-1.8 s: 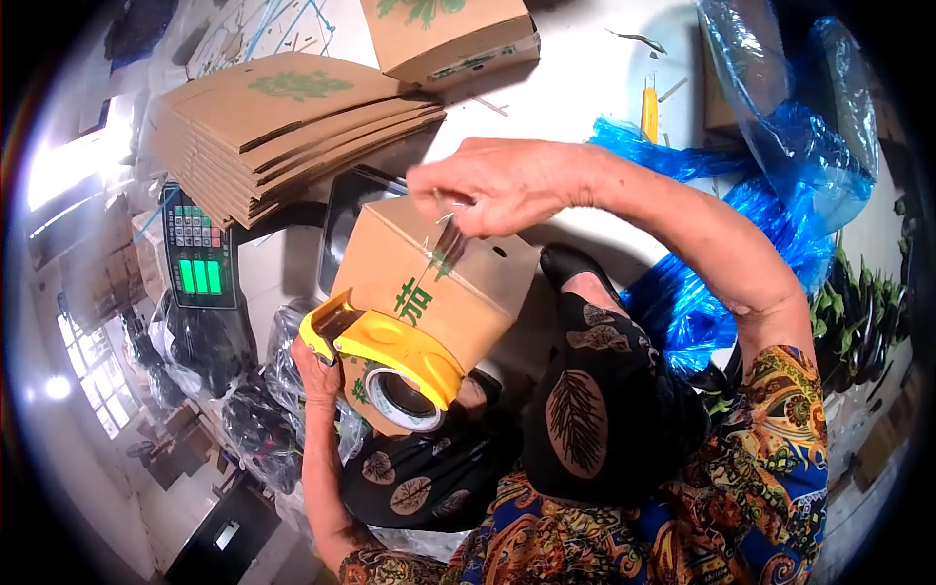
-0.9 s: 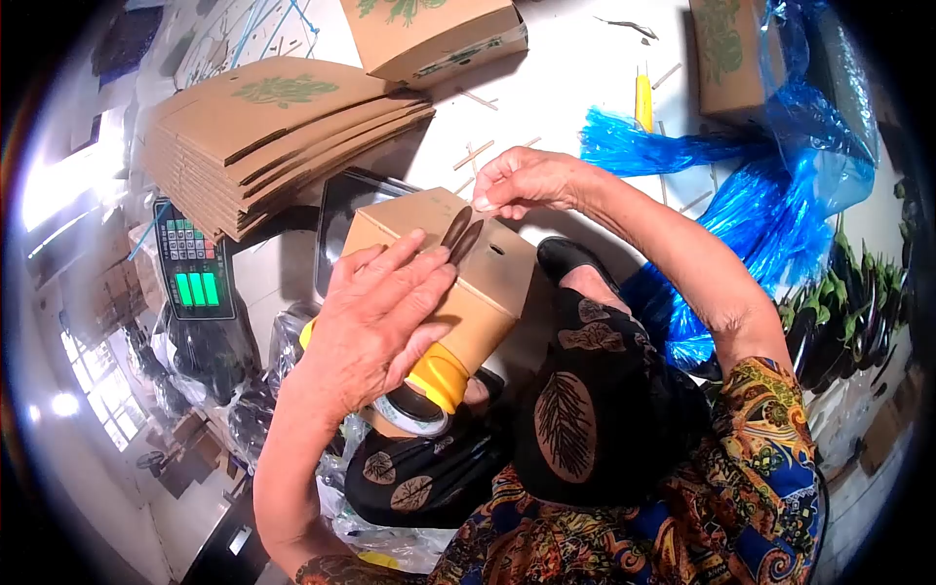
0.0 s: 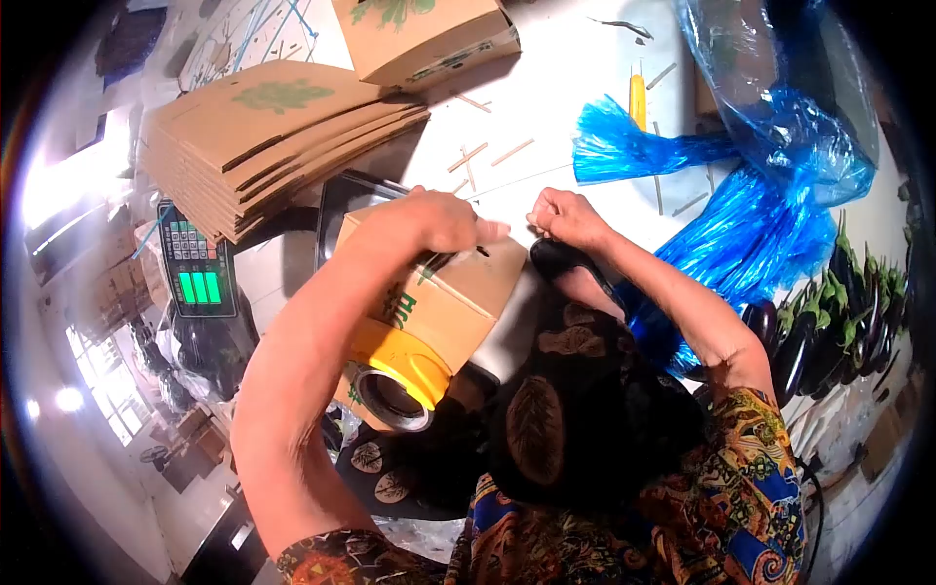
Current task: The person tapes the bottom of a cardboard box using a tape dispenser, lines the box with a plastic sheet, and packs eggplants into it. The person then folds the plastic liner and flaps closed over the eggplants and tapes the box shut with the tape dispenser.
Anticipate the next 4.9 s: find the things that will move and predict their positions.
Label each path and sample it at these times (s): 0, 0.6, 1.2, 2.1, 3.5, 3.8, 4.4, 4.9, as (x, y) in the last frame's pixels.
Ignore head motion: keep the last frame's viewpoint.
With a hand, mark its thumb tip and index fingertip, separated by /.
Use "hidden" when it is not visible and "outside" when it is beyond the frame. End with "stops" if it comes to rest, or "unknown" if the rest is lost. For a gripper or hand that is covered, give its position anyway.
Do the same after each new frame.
cardboard box with green print: (431, 304) (390, 295) (405, 302) (411, 274) (373, 344) (373, 344) (383, 311) (431, 269)
yellow tape dispenser: (395, 373) (343, 391) (512, 198) (445, 293) (412, 267) (326, 350) (271, 438) (293, 406)
left hand: (496, 229)/(462, 222) (304, 356)/(298, 342) (313, 349)/(310, 336) (340, 336)/(361, 309) (330, 356)/(335, 345) (313, 379)/(320, 357) (277, 411)/(273, 378) (276, 412)/(294, 400)
right hand: (529, 216)/(540, 221) (366, 392)/(372, 333) (506, 219)/(501, 188) (456, 309)/(466, 276) (441, 274)/(437, 246) (363, 358)/(328, 284) (304, 450)/(266, 378) (346, 409)/(284, 378)

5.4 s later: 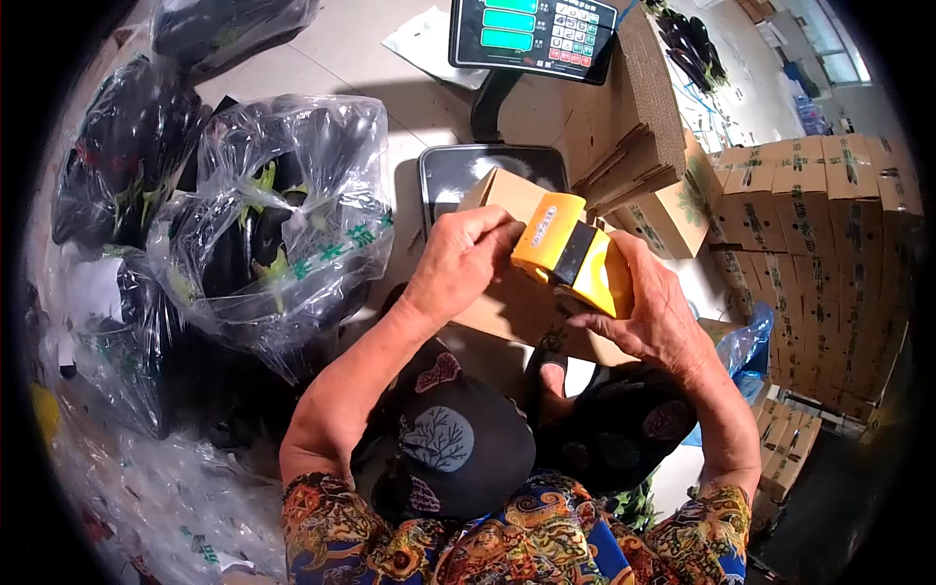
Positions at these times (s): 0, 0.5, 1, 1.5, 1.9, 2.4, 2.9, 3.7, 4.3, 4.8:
cardboard box with green print: (529, 285) (529, 285) (529, 285) (529, 276) (521, 278) (525, 276) (527, 290) (561, 280) stops
yellow tape dispenser: (573, 257) (583, 264) (565, 257) (564, 256) (572, 257) (582, 261) (554, 259) (657, 327) (602, 330) (584, 343)
left hand: (512, 225)/(514, 241) (373, 198)/(379, 209) (388, 222)/(392, 239) (446, 234)/(442, 250) (435, 210)/(423, 207) (463, 184)/(475, 187) (528, 184)/(507, 158) (517, 179)/(499, 154) (504, 163)/(496, 142) (501, 162)/(491, 140)
right hand: (588, 317)/(609, 236) (596, 313)/(605, 240) (578, 296)/(577, 221) (561, 285)/(562, 219) (568, 286)/(563, 221) (576, 283)/(575, 221) (583, 287)/(581, 224) (678, 355)/(694, 315) (615, 350)/(631, 324) (601, 368)/(618, 347)

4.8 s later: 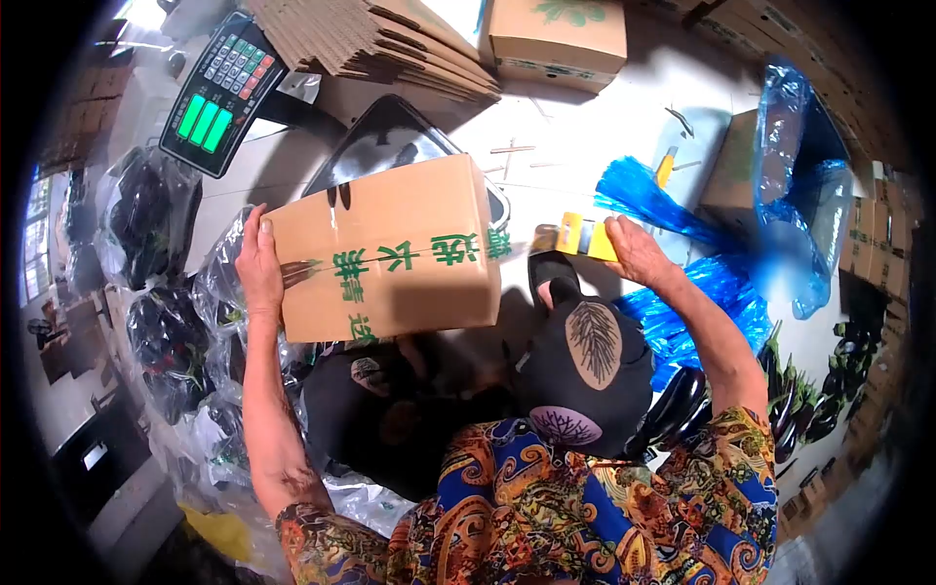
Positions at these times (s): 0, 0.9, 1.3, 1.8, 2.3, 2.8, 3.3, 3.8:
cardboard box with green print: (383, 253) (429, 255) (433, 252) (455, 248) (448, 249) (447, 239) (579, 172) (714, 47)
yellow tape dispenser: (579, 237) (628, 213) stops
left hand: (263, 223)/(260, 205) (292, 225)/(289, 209) (279, 222)/(303, 204) (273, 226)/(309, 203) (291, 258)/(317, 239) (305, 257)/(331, 242) (380, 142)/(403, 141) outside
right hand: (606, 260)/(609, 227) (542, 235)/(543, 220) (553, 223)/(576, 188) (519, 178)/(504, 189) (524, 200)/(499, 218) (540, 185)/(510, 199) (681, 244)/(652, 238) (630, 100)/(591, 95)

